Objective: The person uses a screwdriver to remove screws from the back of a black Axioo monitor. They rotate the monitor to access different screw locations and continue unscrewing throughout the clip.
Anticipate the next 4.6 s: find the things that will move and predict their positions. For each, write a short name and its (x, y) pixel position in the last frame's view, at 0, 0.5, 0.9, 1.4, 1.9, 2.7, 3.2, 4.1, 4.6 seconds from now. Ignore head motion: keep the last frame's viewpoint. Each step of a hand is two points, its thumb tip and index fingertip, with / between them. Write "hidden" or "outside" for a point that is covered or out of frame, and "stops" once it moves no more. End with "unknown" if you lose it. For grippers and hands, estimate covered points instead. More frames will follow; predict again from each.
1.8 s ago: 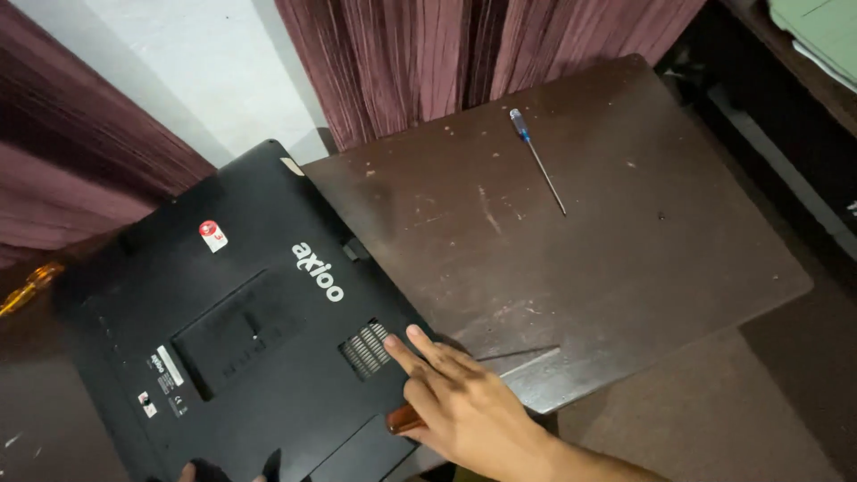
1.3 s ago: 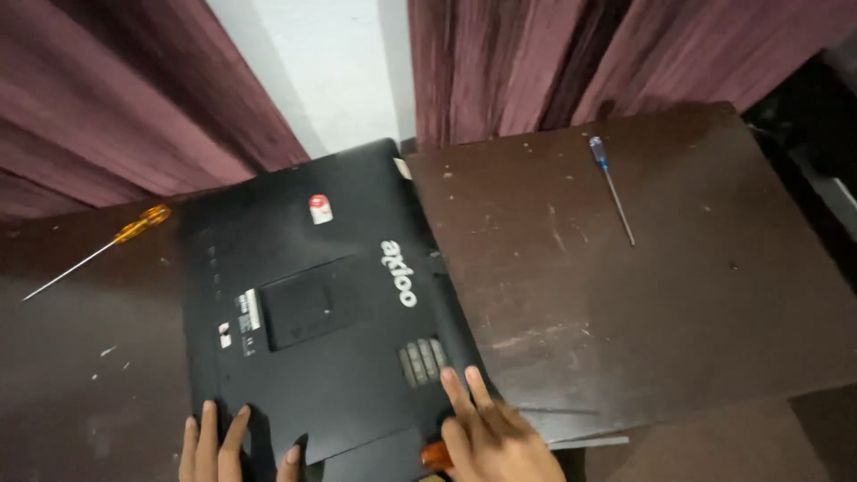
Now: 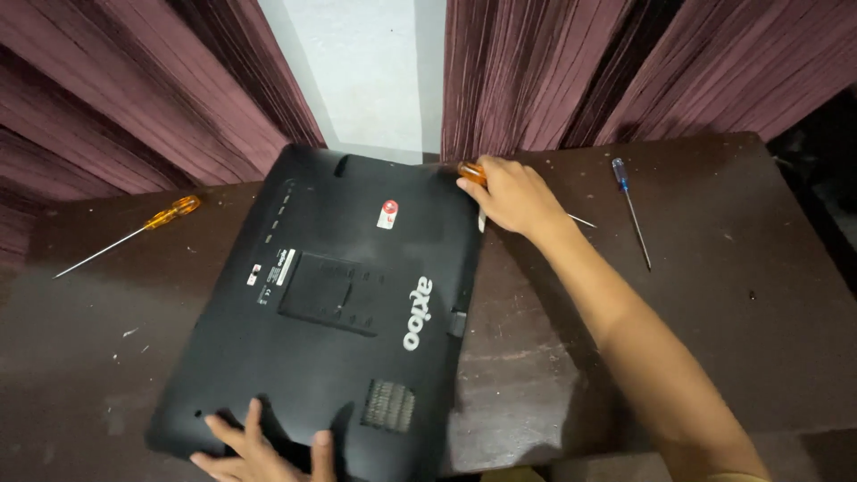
black Axioo monitor: (335, 311) (326, 322) (323, 324) (322, 314) (339, 316) stops
orange-handled screwdriver: (482, 178) (539, 275) (528, 296) (587, 315) (592, 413) (477, 255) (478, 254) (466, 235) (478, 237)
left hand: (324, 430)/(247, 403) (228, 409)/(199, 342) (287, 374)/(269, 314) (478, 327)/(467, 294) (531, 430)/(531, 343) (432, 286)/(424, 281) (429, 287)/(422, 281) (422, 277)/(420, 274) (441, 284)/(433, 283)
right hand: (460, 181)/(488, 187) (519, 285)/(544, 299) (510, 304)/(538, 317) (565, 319)/(583, 348) (597, 423)/(580, 377) (779, 290)/(777, 285) (757, 292)/(759, 285) (651, 283)/(640, 277) (505, 299)/(502, 302)

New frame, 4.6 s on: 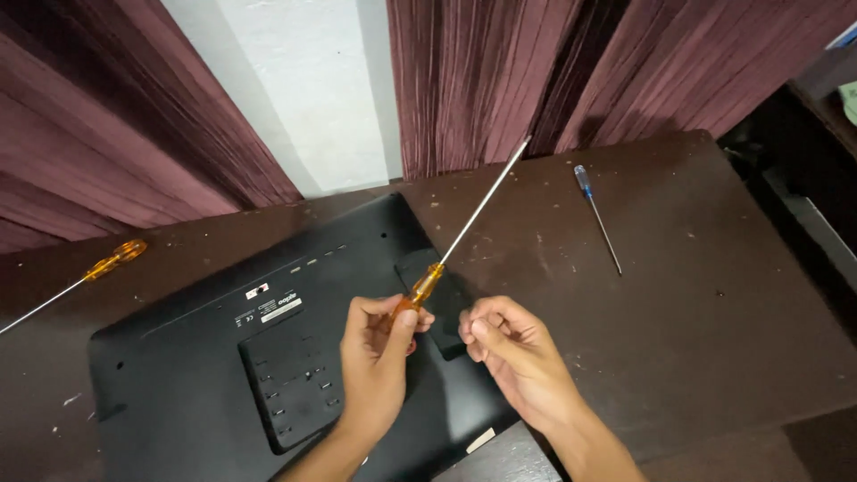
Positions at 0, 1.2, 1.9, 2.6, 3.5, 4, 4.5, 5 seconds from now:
orange-handled screwdriver: (443, 261) (457, 347) (480, 358) (628, 407) (591, 363) (589, 366) (592, 385) (591, 373)
left hand: (409, 314)/(400, 314) (449, 351)/(457, 361) (422, 344)/(427, 353) (392, 316)/(407, 337) (398, 321)/(406, 341) (398, 321)/(407, 342) (413, 326)/(416, 341) (422, 338)/(421, 346)
right hand: (475, 325)/(473, 328) (464, 351)/(463, 370) (488, 386)/(459, 333) (620, 417)/(591, 397) (595, 375)/(610, 357) (593, 381)/(610, 362) (592, 396)/(668, 367) (596, 386)/(652, 367)

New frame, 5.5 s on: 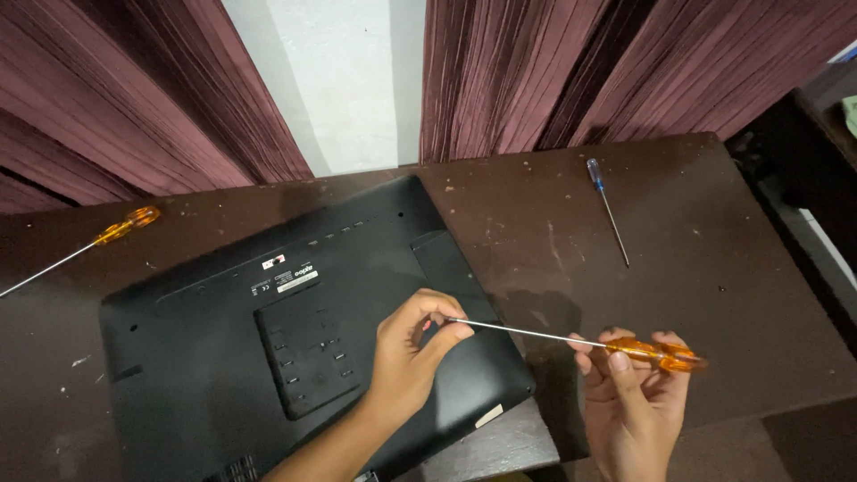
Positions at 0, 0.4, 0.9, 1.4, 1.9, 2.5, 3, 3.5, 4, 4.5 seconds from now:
orange-handled screwdriver: (600, 344) (673, 348) (732, 373) (699, 379) (665, 381) (663, 383) (654, 379) (639, 388) (601, 383) (611, 397)
small dark screw: (447, 319) (500, 322) (544, 370) (542, 384) (534, 384) (534, 383) (534, 380) (536, 378) hidden hidden
left hand: (469, 326)/(460, 323) (472, 343)/(457, 292) (459, 315)/(470, 302) (481, 327)/(487, 315) (483, 329)/(489, 317) stops
right hand: (616, 358)/(651, 336) (699, 362)/(750, 333) (752, 376)/(815, 336) (714, 384)/(778, 338) (669, 390)/(732, 341) (667, 395)/(728, 341) (649, 397)/(707, 343) (631, 405)/(646, 382) (588, 408)/(645, 340) (595, 420)/(649, 378)

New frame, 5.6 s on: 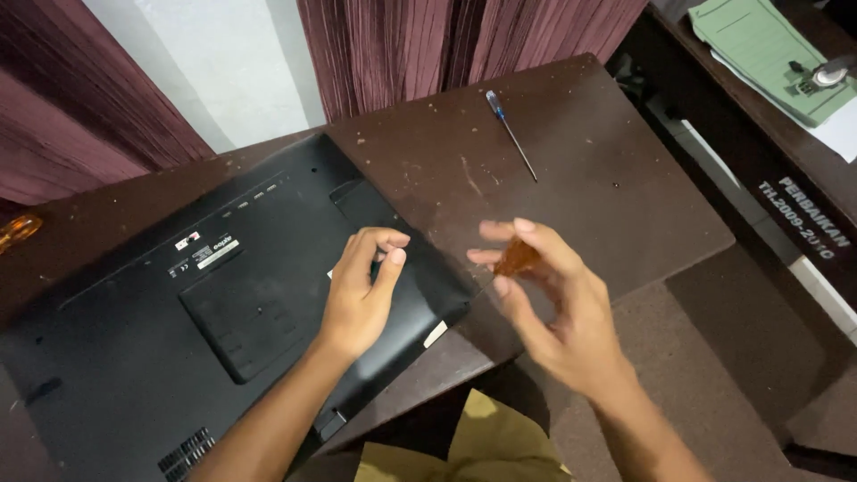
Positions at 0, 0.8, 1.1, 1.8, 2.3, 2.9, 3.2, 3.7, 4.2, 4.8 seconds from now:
black Axioo monitor: (241, 311) (241, 311) (241, 311) (256, 304) stops
orange-handled screwdriver: (510, 261) (522, 275) (517, 271) (516, 258) (515, 250) (503, 260) (505, 249) (498, 242) (489, 254) (504, 257)
left hand: (396, 250)/(406, 245) (399, 251)/(412, 247) (400, 252)/(412, 249) (423, 268)/(424, 258) (425, 262)/(418, 247) stops
right hand: (501, 285)/(520, 225) (497, 293)/(530, 239) (497, 297)/(530, 234) (498, 285)/(552, 232) (527, 286)/(544, 238) (498, 295)/(524, 228) (513, 277)/(526, 222) (515, 268)/(525, 212) (498, 280)/(512, 217) (495, 290)/(542, 212)

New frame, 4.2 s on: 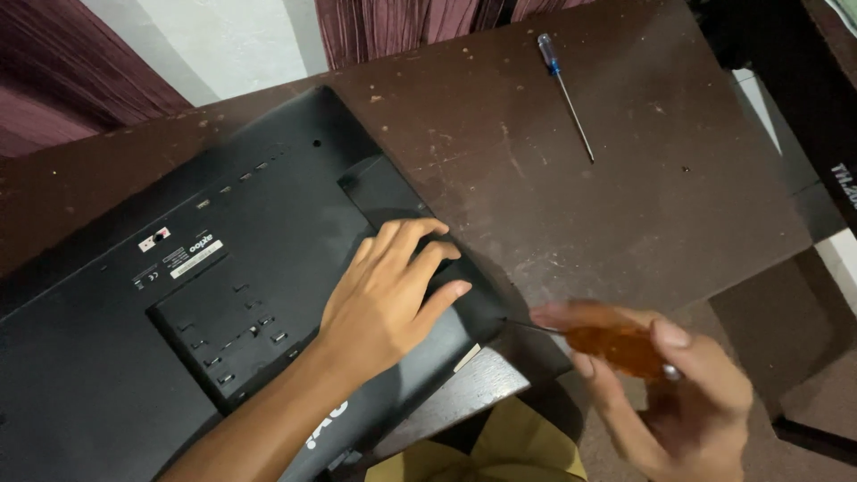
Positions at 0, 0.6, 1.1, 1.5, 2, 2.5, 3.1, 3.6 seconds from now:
orange-handled screwdriver: (591, 340) (606, 340) (601, 360) (601, 335) (607, 325) (598, 327) (599, 329) (593, 335)
right hand: (588, 361)/(655, 317) (575, 362)/(702, 311) (694, 361)/(575, 345) (604, 363)/(683, 314) (599, 360)/(693, 297) (587, 364)/(664, 299) (607, 357)/(677, 301) (599, 366)/(651, 328)

